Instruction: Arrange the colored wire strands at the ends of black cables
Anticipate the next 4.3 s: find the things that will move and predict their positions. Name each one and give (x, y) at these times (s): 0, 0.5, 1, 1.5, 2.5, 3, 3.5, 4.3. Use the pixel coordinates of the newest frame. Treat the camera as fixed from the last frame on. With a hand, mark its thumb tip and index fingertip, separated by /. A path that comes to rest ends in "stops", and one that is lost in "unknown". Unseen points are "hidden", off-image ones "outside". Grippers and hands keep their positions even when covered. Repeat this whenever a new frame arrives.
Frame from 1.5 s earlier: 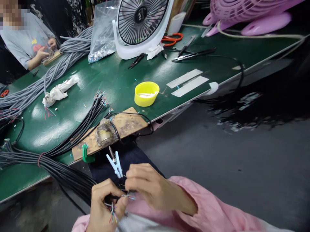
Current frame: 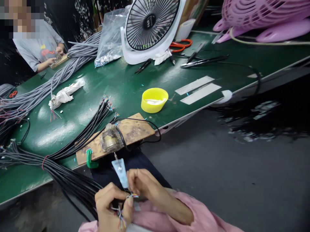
left hand: (130, 193)/(132, 203) (120, 192)/(128, 189) (123, 192)/(128, 196) (121, 193)/(125, 194) (122, 192)/(125, 191) (120, 192)/(123, 193) (121, 189)/(123, 189) (123, 187)/(125, 192)
right hand: (136, 172)/(133, 191) (135, 192)/(132, 187) (133, 197)/(128, 192) (130, 189)/(126, 192) (129, 187)/(126, 194) (129, 185)/(124, 188) (126, 186)/(123, 190) (134, 178)/(132, 184)

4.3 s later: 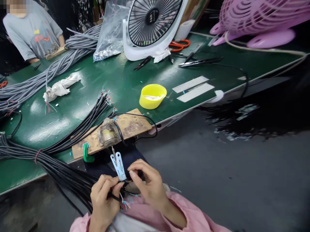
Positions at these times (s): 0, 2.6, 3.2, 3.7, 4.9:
black cable bundle with red tie: (55, 167) (49, 175) (51, 170) stops
left hand: (119, 179)/(121, 184) (113, 178)/(117, 179) (115, 176)/(118, 178) (116, 176)/(120, 179) (115, 180)/(118, 183)
right hand: (130, 171)/(128, 177) (126, 178)/(119, 180) (121, 174)/(119, 169) (126, 173)/(123, 166) (121, 177)/(118, 174)

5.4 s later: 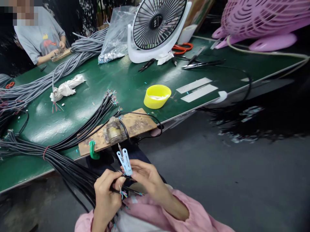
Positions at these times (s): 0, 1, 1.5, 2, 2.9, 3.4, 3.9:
left hand: (121, 175)/(124, 177) (123, 195)/(133, 196) (123, 199)/(126, 209) (129, 189)/(128, 192) (126, 183)/(127, 183) (125, 183)/(125, 184) (127, 176)/(128, 180)
right hand: (127, 173)/(123, 168) (125, 186)/(123, 181) (126, 197)/(120, 188) (134, 180)/(131, 186) outside unknown

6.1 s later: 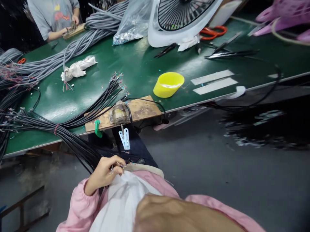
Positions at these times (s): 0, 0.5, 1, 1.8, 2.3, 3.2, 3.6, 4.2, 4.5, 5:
black cable bundle with red tie: (69, 139) (70, 137) (72, 133) (72, 132) stops
left hand: (125, 165)/(126, 169) (125, 156)/(125, 161) (126, 150)/(125, 158) (124, 150)/(121, 156) (129, 153)/(123, 161) (130, 153)/(124, 161) (126, 152)/(125, 158) (128, 151)/(125, 157) (133, 154)/(128, 161) (131, 150)/(125, 159)
right hand: (155, 229)/(125, 221) (134, 155)/(136, 162) (130, 147)/(126, 150) (125, 125)/(117, 140) (128, 150)/(123, 151) (131, 150)/(127, 148) (130, 147)/(128, 148) (133, 147)/(130, 151) (136, 145)/(132, 148) (127, 124)/(119, 139)

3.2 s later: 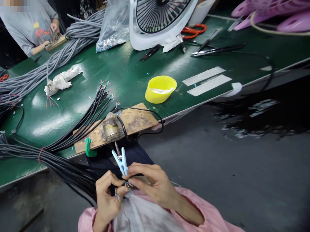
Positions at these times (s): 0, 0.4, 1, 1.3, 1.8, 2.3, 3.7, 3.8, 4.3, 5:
left hand: (130, 184)/(124, 191) (126, 179)/(125, 187) (127, 178)/(125, 185) (133, 185)/(129, 191) (130, 182)/(124, 192) (129, 176)/(121, 188) (127, 179)/(124, 188) (127, 179)/(125, 187) (126, 179)/(124, 187) (130, 194)/(126, 197)
right hand: (130, 178)/(126, 177) (129, 174)/(126, 176) (132, 175)/(128, 181) (135, 173)/(131, 177) (121, 149)/(115, 164) (126, 144)/(116, 162) (131, 177)/(126, 178) (131, 177)/(127, 179) (128, 172)/(123, 174) (134, 170)/(128, 174)

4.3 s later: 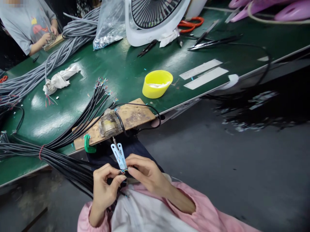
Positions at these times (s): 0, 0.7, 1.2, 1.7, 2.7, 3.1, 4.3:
left hand: (125, 173)/(123, 180) (128, 186)/(125, 190) (128, 181)/(124, 186) (127, 180)/(123, 184) (129, 184)/(124, 189) (123, 171)/(120, 182) (127, 181)/(124, 185)
right hand: (126, 166)/(121, 169) (131, 163)/(126, 168) (130, 179)/(124, 182) (137, 183)/(127, 183) (124, 149)/(125, 159) (116, 141)/(112, 156) (131, 184)/(127, 187)

